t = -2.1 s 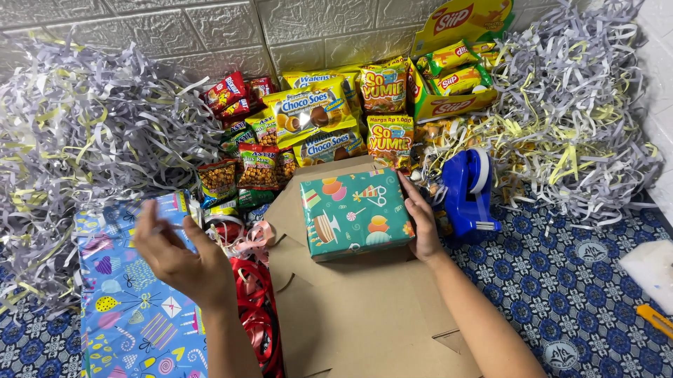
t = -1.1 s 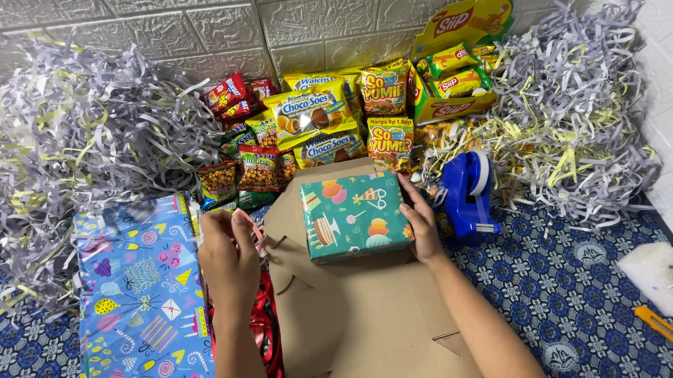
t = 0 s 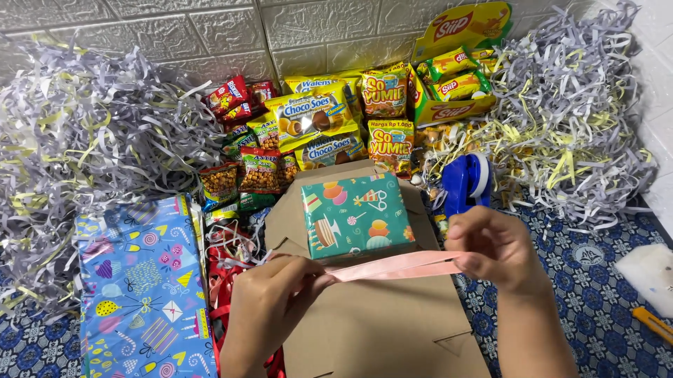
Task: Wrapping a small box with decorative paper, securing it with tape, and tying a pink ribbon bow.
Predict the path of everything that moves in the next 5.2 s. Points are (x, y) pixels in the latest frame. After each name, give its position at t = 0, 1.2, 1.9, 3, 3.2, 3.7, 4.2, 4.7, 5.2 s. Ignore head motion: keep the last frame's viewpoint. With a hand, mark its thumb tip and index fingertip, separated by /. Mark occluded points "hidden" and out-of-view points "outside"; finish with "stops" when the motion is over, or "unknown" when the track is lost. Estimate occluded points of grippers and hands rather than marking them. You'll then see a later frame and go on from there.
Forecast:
teal wrapped gift box: (357, 217) (357, 217) (357, 217) (363, 198) (371, 221) (359, 247) (358, 246) (352, 256) (355, 254)
pink ribbon: (391, 267) (502, 266) (388, 291) (360, 272) (344, 272) (316, 268) (316, 269) (408, 215) (438, 191)
left hand: (334, 277)/(320, 277) (246, 242)/(243, 235) (364, 290)/(349, 295) (314, 266)/(318, 271) (311, 263)/(311, 265) (313, 230)/(305, 249) (320, 245)/(306, 251) (314, 249)/(306, 255) (318, 245)/(309, 249)
right hand: (460, 259)/(455, 240) outside/(668, 304) (409, 289)/(416, 304) (372, 228)/(369, 199) (365, 253)/(379, 220) (429, 255)/(414, 243) (431, 257)/(419, 253) (454, 206)/(446, 189) (408, 231)/(409, 233)

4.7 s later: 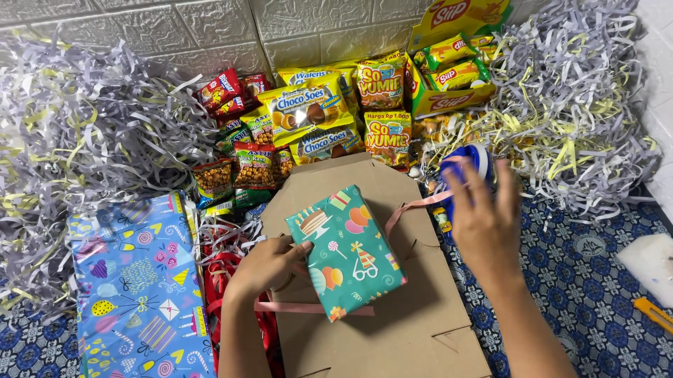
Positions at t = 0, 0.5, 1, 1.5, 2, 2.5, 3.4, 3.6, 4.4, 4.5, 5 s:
teal wrapped gift box: (347, 252) (350, 251) (354, 246) (353, 245) (353, 245) (353, 245) (353, 245) (353, 245) (358, 237) (358, 238) (367, 229)
pink ribbon: (405, 210) (435, 185) (402, 225) (410, 220) (412, 217) (411, 216) (410, 210) (411, 210) (413, 201) (413, 201) (422, 198)
left hand: (309, 245)/(302, 251) (313, 241)/(305, 245) (312, 236)/(297, 230) (267, 251)/(242, 287) (250, 270)/(235, 290) (256, 250)/(269, 254) (279, 235)/(287, 235) (267, 239)/(281, 240) (263, 237)/(284, 235) (261, 236)/(281, 234) (257, 226)/(277, 225)
right hand: (452, 199)/(444, 181) (405, 225)/(407, 227) (420, 205)/(423, 219) (447, 194)/(443, 206) (457, 187)/(460, 204) (453, 204)/(442, 186) (423, 196)/(439, 159) (429, 194)/(439, 158) (443, 171)/(493, 142) (455, 168)/(506, 149) (474, 159)/(521, 136)

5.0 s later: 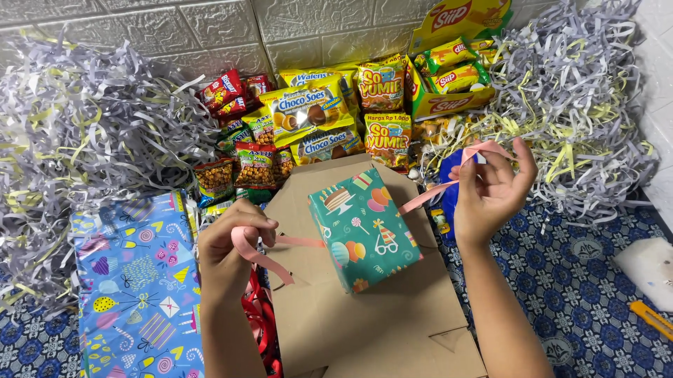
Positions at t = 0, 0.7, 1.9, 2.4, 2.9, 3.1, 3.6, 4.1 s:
teal wrapped gift box: (365, 230) (367, 237) (371, 243) stops
pink ribbon: (419, 201) (398, 218) (359, 210) (376, 204) (378, 192) (382, 197) (406, 209) (387, 214)
left hand: (257, 225)/(276, 225) (393, 207)/(404, 212) (364, 183)/(371, 185) (374, 169)/(376, 171) (361, 188)/(378, 165) (370, 183)/(385, 166) (395, 201)/(387, 183) (368, 193)/(367, 193)
right hand: (471, 162)/(517, 140) (407, 166)/(412, 159) (391, 198)/(391, 197) (387, 205)/(391, 183) (370, 219)/(373, 174) (374, 211)/(367, 177) (392, 201)/(397, 195) (392, 205)/(400, 184)

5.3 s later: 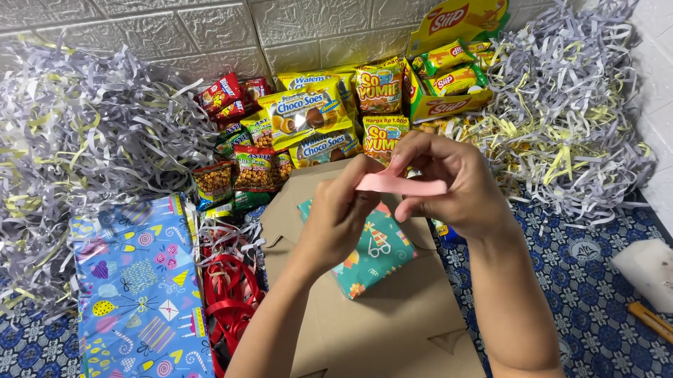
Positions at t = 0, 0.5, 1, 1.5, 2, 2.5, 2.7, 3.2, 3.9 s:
teal wrapped gift box: (366, 245) (366, 245) (366, 245) (366, 245) (350, 237) stops
pink ribbon: (391, 186) (386, 189) (376, 211) (392, 249) (345, 212) (347, 224) (347, 224) (345, 225) (354, 226)
left hand: (379, 184)/(381, 188) (373, 181)/(376, 195) (371, 200)/(375, 209) (385, 226)/(379, 235) (267, 199)/(283, 220) (274, 205)/(278, 225) (287, 214)/(288, 215) (329, 245)/(320, 232) (338, 235)/(339, 230)
right hand: (397, 210)/(401, 172) (361, 209)/(364, 205) (362, 198)/(382, 210) (348, 188)/(345, 186) (384, 194)/(415, 203) (414, 206)/(440, 214) (408, 217)/(424, 219) (378, 218)/(367, 213) (366, 222)/(361, 220)

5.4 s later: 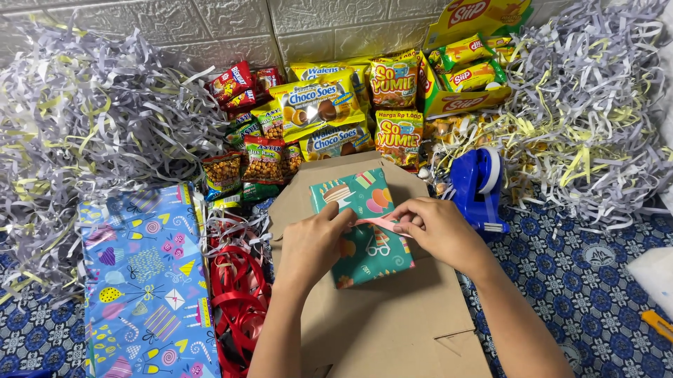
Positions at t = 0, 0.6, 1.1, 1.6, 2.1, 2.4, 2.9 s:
pink ribbon: (370, 222) (371, 221) (381, 222) (372, 223) (354, 219) (351, 219) (357, 223)
left hand: (340, 230)/(348, 223) (342, 223)/(349, 222) (340, 233)/(361, 226) (337, 240)/(357, 225) (339, 225)/(343, 214) (332, 235)/(328, 230) (360, 231)/(358, 231)
right hand: (398, 227)/(393, 218) (387, 222)/(387, 221) (397, 235)/(404, 237) (367, 232)/(370, 229) (362, 213)/(359, 211) stops

